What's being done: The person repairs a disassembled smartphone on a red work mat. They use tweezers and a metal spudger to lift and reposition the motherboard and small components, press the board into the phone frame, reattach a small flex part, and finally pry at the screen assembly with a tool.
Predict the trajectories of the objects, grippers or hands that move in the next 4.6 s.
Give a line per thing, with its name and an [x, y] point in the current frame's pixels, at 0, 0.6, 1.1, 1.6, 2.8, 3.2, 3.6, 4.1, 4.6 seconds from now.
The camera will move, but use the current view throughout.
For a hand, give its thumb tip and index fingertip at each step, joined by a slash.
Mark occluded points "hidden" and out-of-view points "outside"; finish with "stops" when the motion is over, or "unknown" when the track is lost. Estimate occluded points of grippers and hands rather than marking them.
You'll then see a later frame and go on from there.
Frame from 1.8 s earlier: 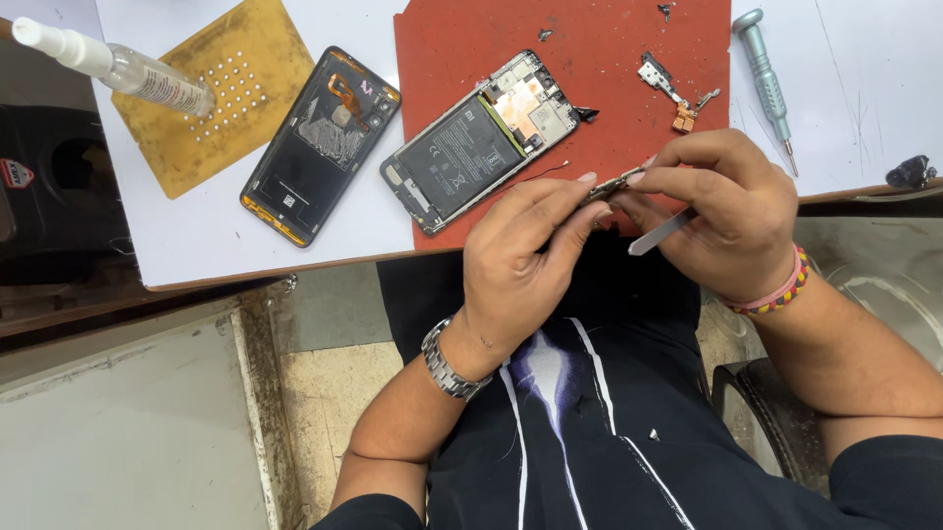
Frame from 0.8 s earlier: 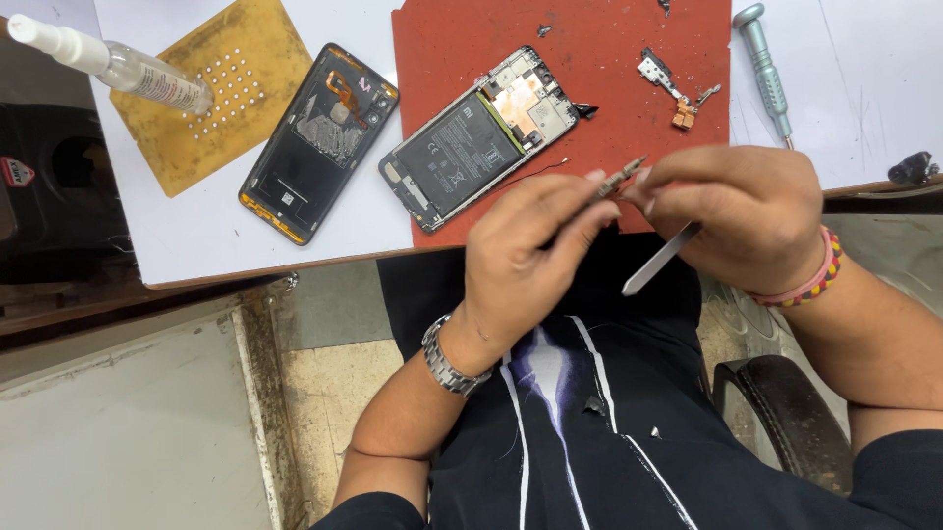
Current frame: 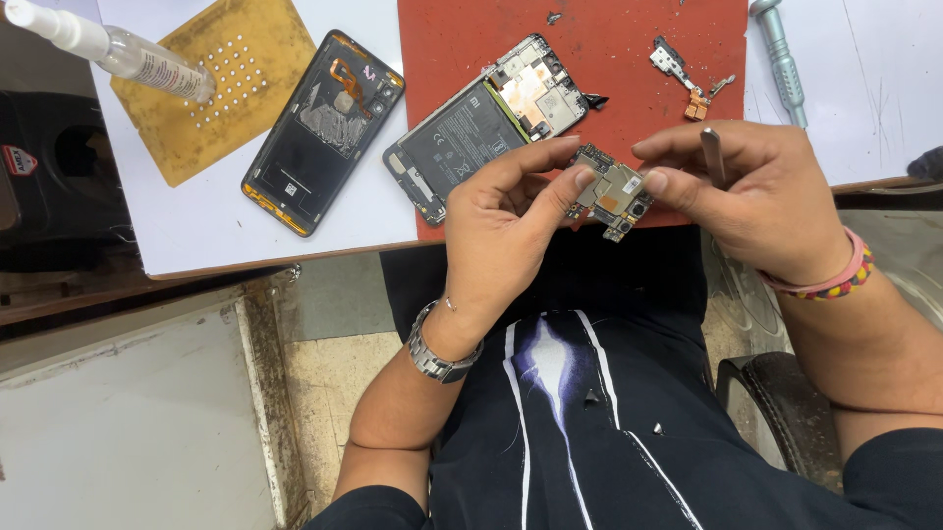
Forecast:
phone motherboard: [610, 191] [598, 187] [630, 209] [640, 241] [651, 210] [650, 219] [643, 211] [640, 184] [633, 187]
metal tweezers: [716, 165] [707, 212] [737, 247] [739, 303] [744, 245] [742, 245] [730, 239] [687, 156] [818, 154]
left hand: [583, 175]/[578, 145] [613, 213]/[609, 143] [627, 226]/[626, 205] [645, 246]/[637, 228] [625, 224]/[624, 214] [620, 232]/[622, 215] [619, 217]/[622, 204] [612, 214]/[622, 168] [616, 216]/[613, 160]
right hand: [659, 182]/[647, 157] [652, 190]/[699, 139] [647, 218]/[667, 186] [652, 241]/[667, 221] [657, 219]/[672, 192] [650, 227]/[664, 194] [650, 228]/[654, 198] [647, 182]/[660, 138] [837, 115]/[749, 158]

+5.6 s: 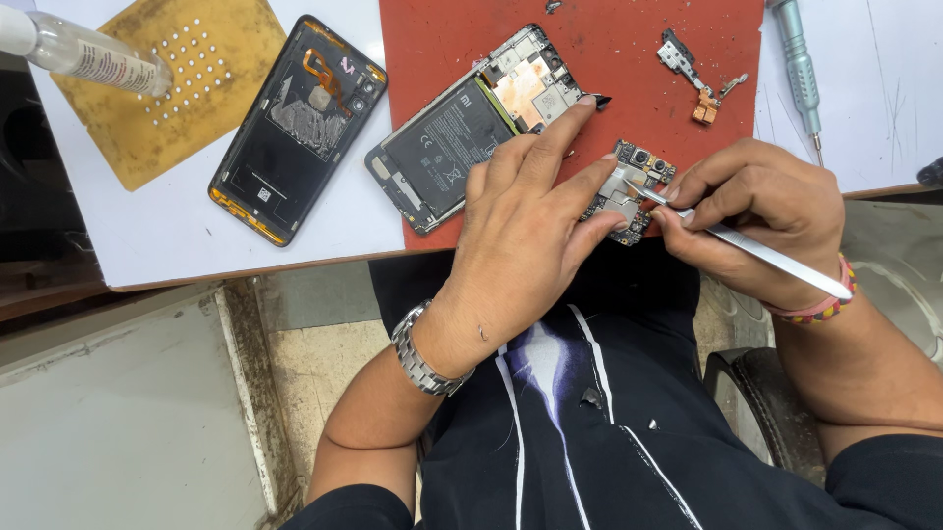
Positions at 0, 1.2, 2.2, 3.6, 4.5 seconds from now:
phone motherboard: [629, 190] [660, 190] [669, 191] [741, 268] [767, 298]
metal tweezers: [737, 240] [803, 248] [924, 243] outside outside
left hand: [619, 226]/[608, 163] [650, 234]/[637, 157] [616, 237]/[656, 189] [683, 377]/[652, 233] [700, 396]/[660, 258]
right hand: [659, 218]/[698, 219] [706, 209]/[765, 222] [877, 185]/[892, 184] [825, 297]/[863, 190] [846, 364]/[892, 251]

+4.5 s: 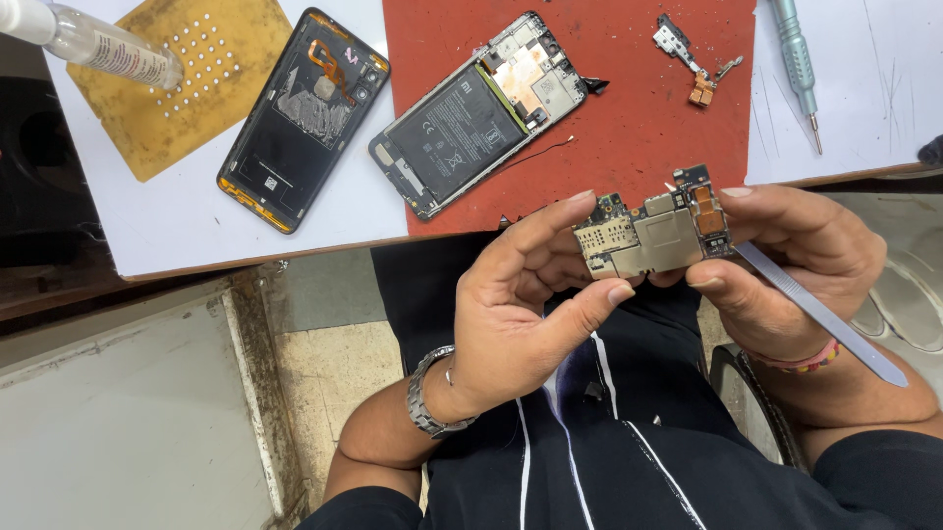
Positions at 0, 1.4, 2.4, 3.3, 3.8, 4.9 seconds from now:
phone motherboard: [653, 230] [649, 273] [605, 236] [603, 248] [602, 229] [612, 247]
metal tweezers: [793, 290] [789, 290] [722, 280] [726, 294] [737, 258] [710, 249]
left hand: [613, 296]/[585, 206] [620, 297]/[598, 228] [573, 252]/[639, 211] [573, 261]/[632, 215] [572, 249]/[560, 182] [568, 266]/[579, 270]
right hand: [702, 269]/[728, 196] [695, 280]/[704, 230] [638, 246]/[644, 221] [643, 256]/[640, 241] [653, 230]/[645, 223] [651, 244]/[647, 213]

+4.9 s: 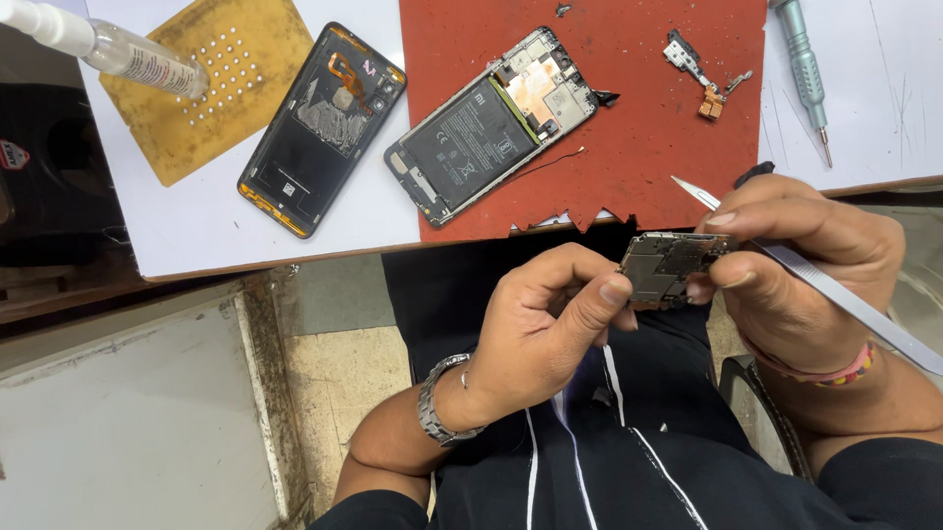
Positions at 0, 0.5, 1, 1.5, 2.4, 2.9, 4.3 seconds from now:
phone motherboard: [670, 268] [663, 269] [647, 271] [638, 234] [648, 246] [649, 246] [659, 256]
metal tweezers: [807, 274] [802, 263] [773, 250] [801, 249] [806, 257] [807, 257] [820, 267]
left hand: [614, 289]/[625, 294] [601, 285]/[616, 301] [592, 254]/[621, 291] [586, 273]/[602, 233] [591, 283]/[607, 248] [593, 286]/[608, 253] [601, 290]/[613, 250]
right hand: [725, 266]/[717, 226] [774, 239]/[721, 233] [691, 256]/[700, 221] [705, 232]/[689, 228] [737, 252]/[709, 246] [735, 252]/[706, 246] [742, 265]/[715, 256]

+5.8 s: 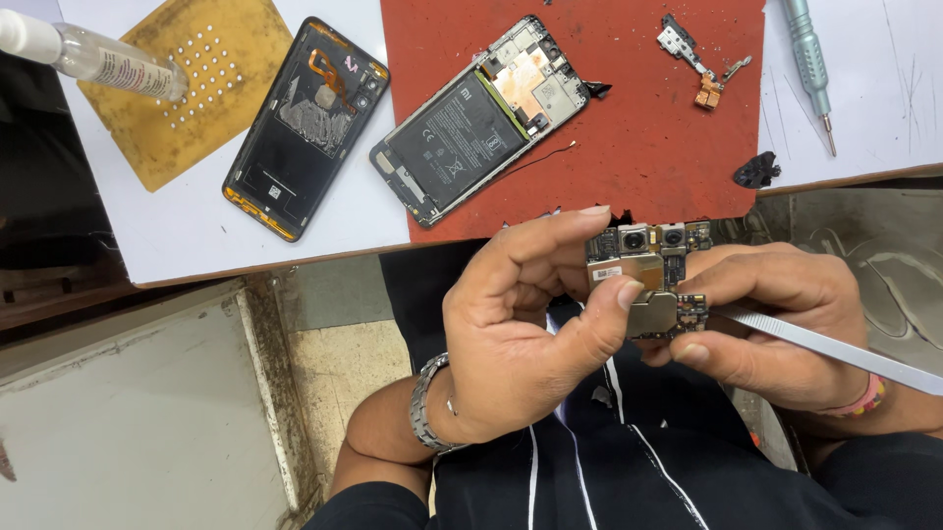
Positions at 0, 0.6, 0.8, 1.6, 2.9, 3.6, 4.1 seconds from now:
phone motherboard: [645, 278] [646, 291] [644, 291] [639, 292] [627, 178] [641, 177] [631, 172]
metal tweezers: [818, 343] [821, 350] [819, 350] [814, 347] [845, 230] [802, 250] [802, 235]
left hand: [626, 297]/[598, 229] [627, 310]/[596, 238] [624, 310]/[596, 238] [617, 313]/[585, 246] [634, 227]/[640, 183] [663, 243]/[664, 188] [633, 247]/[676, 188]
right hand: [686, 348]/[673, 318] [691, 361]/[674, 328] [689, 360]/[676, 330] [687, 354]/[668, 331] [798, 178]/[764, 159] [733, 222]/[768, 222] [723, 203]/[753, 212]

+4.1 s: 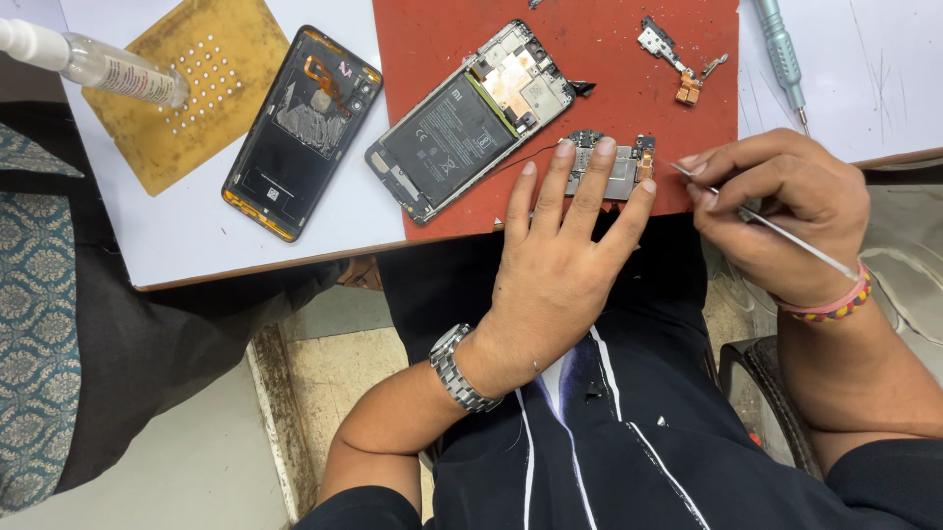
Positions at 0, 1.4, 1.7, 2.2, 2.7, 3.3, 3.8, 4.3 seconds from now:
metal tweezers: [765, 221] [787, 252] [775, 233] [743, 234] [739, 234] [732, 236] [735, 233] [738, 232]
left hand: [609, 239]/[646, 180] [625, 252]/[639, 176] [624, 250]/[634, 176] [602, 238]/[633, 175] [598, 240]/[628, 181] [603, 240]/[627, 181] [600, 242]/[627, 178] [615, 243]/[631, 171]
right hand: [692, 193]/[719, 200] [720, 225]/[748, 230] [705, 208]/[739, 212] [681, 221]/[712, 221] [677, 217]/[711, 219] [673, 224]/[698, 221] [677, 217]/[706, 219] [679, 219]/[707, 218]

